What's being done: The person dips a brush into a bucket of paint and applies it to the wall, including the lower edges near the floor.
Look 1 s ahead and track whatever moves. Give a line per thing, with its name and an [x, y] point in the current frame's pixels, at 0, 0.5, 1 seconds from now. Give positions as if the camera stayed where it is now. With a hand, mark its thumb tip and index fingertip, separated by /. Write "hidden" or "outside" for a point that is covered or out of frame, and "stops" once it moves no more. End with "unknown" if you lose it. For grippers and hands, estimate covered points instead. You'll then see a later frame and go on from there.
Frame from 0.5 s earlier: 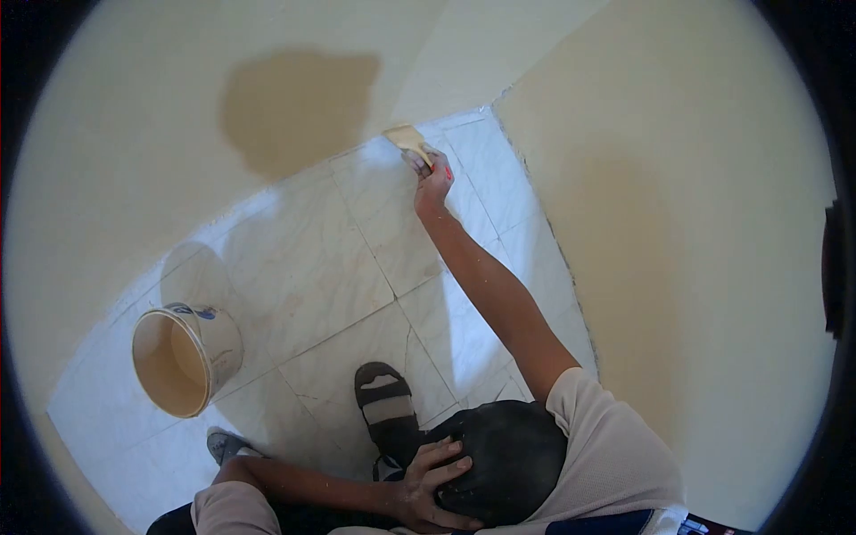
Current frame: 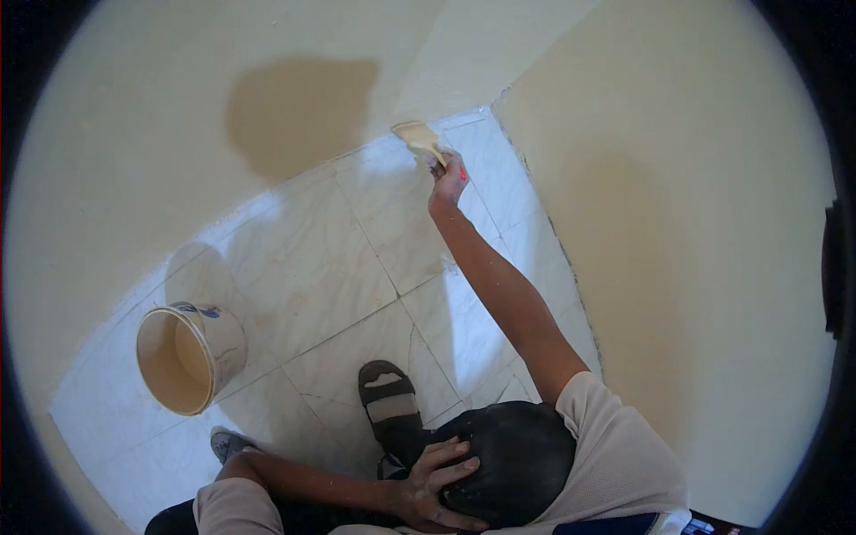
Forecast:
paintbrush with red-tipped handle: [425, 143] [449, 103] [430, 133]
right hand: [449, 153]/[440, 148] [474, 113]/[467, 108] [457, 141]/[444, 140]

